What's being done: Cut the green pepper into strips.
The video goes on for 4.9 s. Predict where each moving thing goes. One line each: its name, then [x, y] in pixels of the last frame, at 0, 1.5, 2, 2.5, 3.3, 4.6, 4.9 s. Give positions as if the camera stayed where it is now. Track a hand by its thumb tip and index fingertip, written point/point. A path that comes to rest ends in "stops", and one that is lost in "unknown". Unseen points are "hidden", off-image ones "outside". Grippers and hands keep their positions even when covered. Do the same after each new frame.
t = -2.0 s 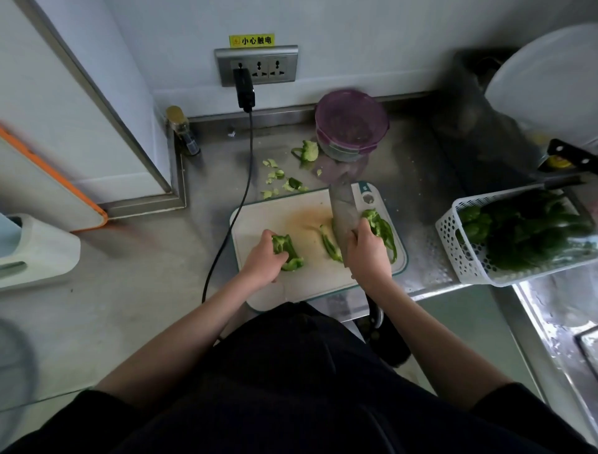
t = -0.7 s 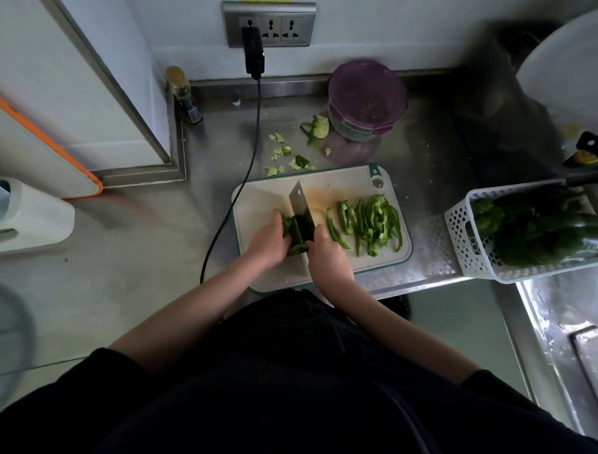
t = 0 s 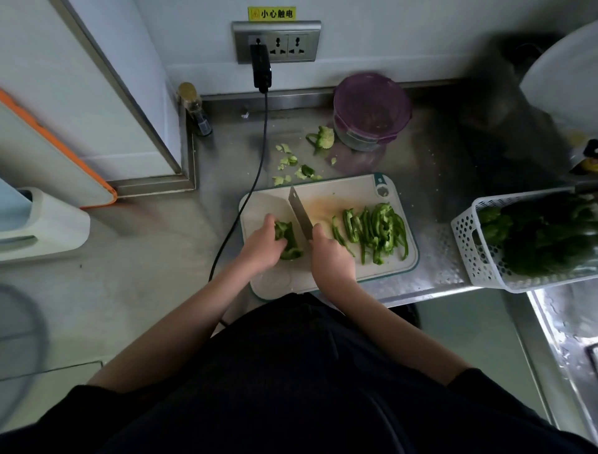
steel cleaver with black handle: [302, 216] [315, 220] [304, 219] [301, 216] [326, 209] [308, 214] [303, 207]
green pepper piece: [287, 240] [296, 242] [296, 243] [296, 250] [302, 237] stops
left hand: [283, 237]/[278, 225] [292, 234]/[284, 233] [289, 236]/[284, 232] [294, 244]/[288, 239] [293, 228]/[287, 226] stops
right hand: [325, 248]/[319, 238] [323, 234]/[324, 247] [313, 243]/[315, 256] [309, 236]/[309, 248] [332, 226]/[333, 242] [316, 233]/[318, 250] [311, 222]/[312, 238]

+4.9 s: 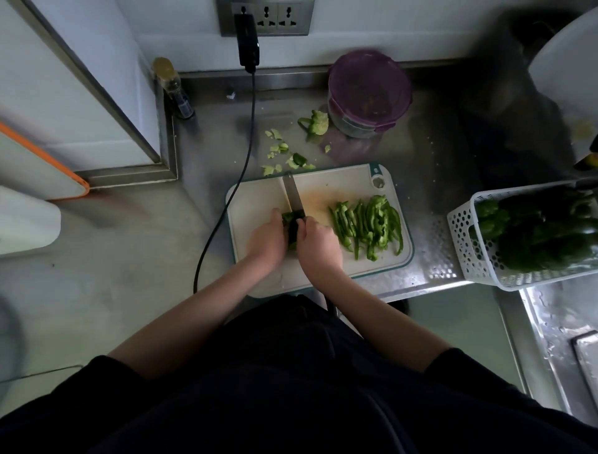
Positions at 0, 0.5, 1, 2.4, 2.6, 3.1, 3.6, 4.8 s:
steel cleaver with black handle: [295, 201] [343, 206] [312, 214] [302, 213] [299, 211] [298, 207] [342, 210] [318, 217]
green pepper piece: [290, 229] [291, 233] [293, 235] [292, 235] [291, 235] [282, 229] [298, 242] [296, 238]
pile of green pepper strips: [367, 226] [383, 221] [368, 227] [368, 227] [368, 227] [368, 227] [383, 225] [368, 226]
left hand: [285, 224]/[278, 223] [287, 222]/[278, 227] [287, 225]/[279, 225] [286, 226]/[279, 226] [286, 226]/[278, 227] [279, 222]/[270, 224] [300, 230]/[289, 240] [289, 225]/[283, 233]
right hand: [303, 218]/[305, 233] [348, 214]/[348, 237] [317, 228]/[318, 248] [307, 232]/[310, 247] [305, 232]/[307, 246] [305, 227]/[306, 242] [350, 219]/[348, 240] [324, 235]/[319, 255]

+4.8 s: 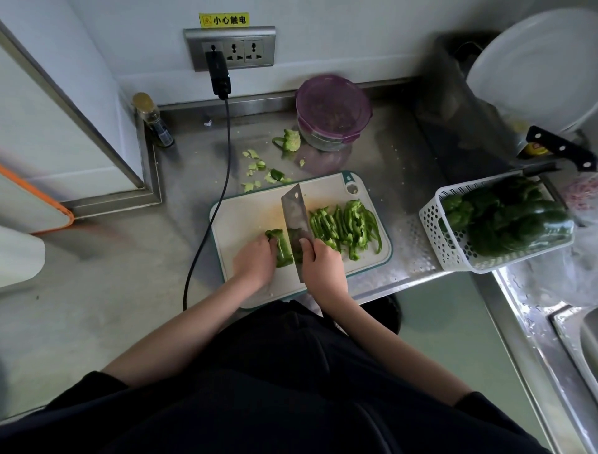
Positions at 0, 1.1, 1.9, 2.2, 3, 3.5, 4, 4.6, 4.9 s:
steel cleaver with black handle: [298, 223] [284, 220] [282, 224] [274, 215] [301, 216] [291, 215] [296, 218] [285, 214] [281, 213]
right hand: [305, 239]/[303, 259] [292, 242]/[294, 258] [291, 245]/[295, 261] [285, 236]/[292, 249] [308, 229]/[311, 251] [298, 229]/[303, 246] [304, 230]/[308, 249] [292, 233]/[296, 250] [290, 233]/[293, 250]

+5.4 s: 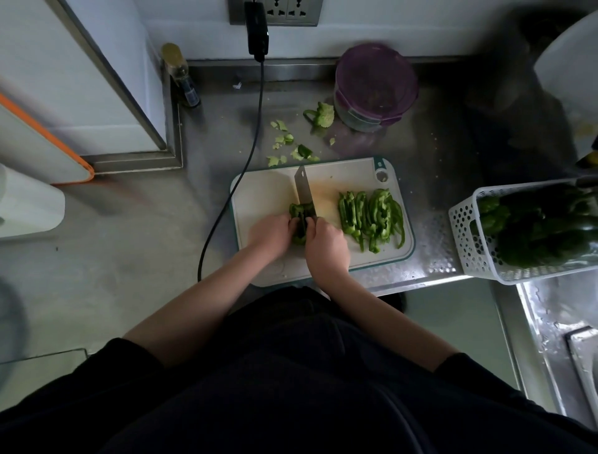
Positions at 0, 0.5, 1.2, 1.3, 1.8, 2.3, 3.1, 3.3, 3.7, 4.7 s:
steel cleaver with black handle: [305, 196] [300, 199] [342, 199] [328, 199] [317, 200] [314, 201] [300, 194] [300, 193] [315, 199] [368, 198]
pile of green pepper strips: [371, 218] [371, 218] [388, 219] [382, 219] stops
left hand: [295, 214]/[288, 227] [292, 215]/[290, 229] [299, 213]/[289, 218] [295, 216]/[285, 219] [293, 216]/[287, 218] [290, 218]/[287, 221] [294, 220]/[290, 223] [295, 219]/[294, 226] [310, 218]/[308, 233] [291, 219]/[289, 230]
right hand: [312, 215]/[313, 233] [310, 222]/[315, 235] [348, 212]/[350, 234] [336, 214]/[339, 238] [326, 217]/[328, 237] [322, 222]/[324, 239] [312, 215]/[315, 227] [312, 214]/[316, 226] [324, 219]/[326, 230] [375, 205]/[368, 229]

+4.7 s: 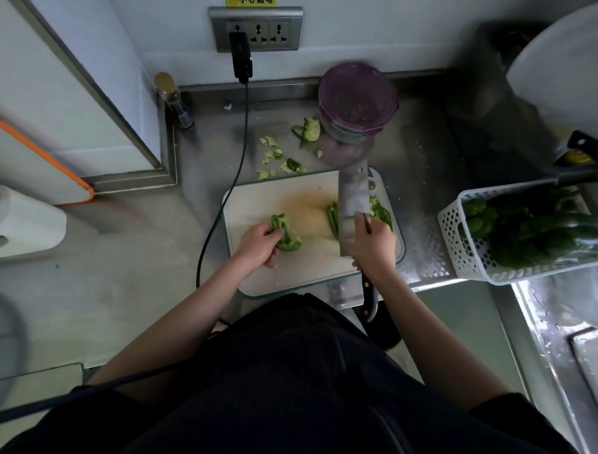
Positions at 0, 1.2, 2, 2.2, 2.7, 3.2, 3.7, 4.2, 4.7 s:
steel cleaver with black handle: [354, 205] [337, 250] [318, 240] [314, 223] [295, 210] [295, 209] [291, 210] [287, 208] [283, 204]
pile of green pepper strips: [375, 214] [366, 221] [359, 224] stops
left hand: [282, 229]/[280, 240] [337, 230]/[337, 221] [283, 194]/[295, 189] [248, 207]/[247, 207] [280, 234]/[266, 247] [283, 234]/[276, 251] stops
right hand: [361, 212]/[356, 236] [366, 255]/[368, 244] [350, 267]/[348, 252] [327, 250]/[332, 261] [307, 228]/[306, 241] [305, 234]/[309, 248] [303, 235]/[306, 250] [300, 235]/[302, 249] [295, 229]/[297, 244]

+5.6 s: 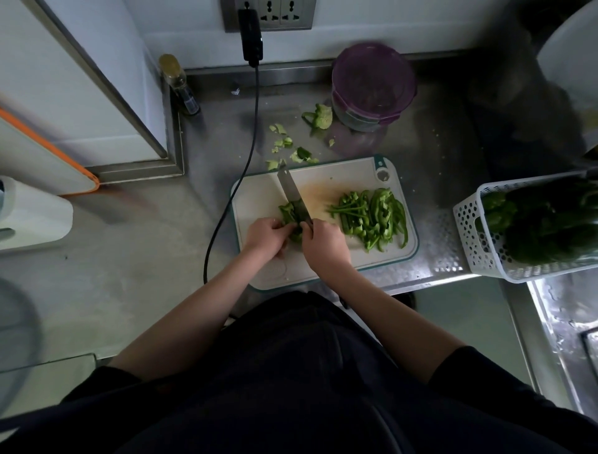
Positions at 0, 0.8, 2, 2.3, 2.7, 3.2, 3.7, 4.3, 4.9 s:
steel cleaver with black handle: [293, 196] [346, 195] [314, 204] [310, 204] [306, 202] [300, 196] [295, 193] [333, 198] [314, 203]
green pepper piece: [291, 219] [300, 225] [299, 229] [298, 230] [297, 228] [295, 222] [292, 225] [302, 225] [301, 226]
right hand: [306, 220]/[309, 235] [350, 214]/[350, 233] [320, 224]/[323, 243] [317, 227]/[318, 245] [314, 229]/[313, 246] [310, 220]/[309, 236] [305, 213]/[309, 227] [338, 216]/[340, 241] [321, 221]/[324, 242]

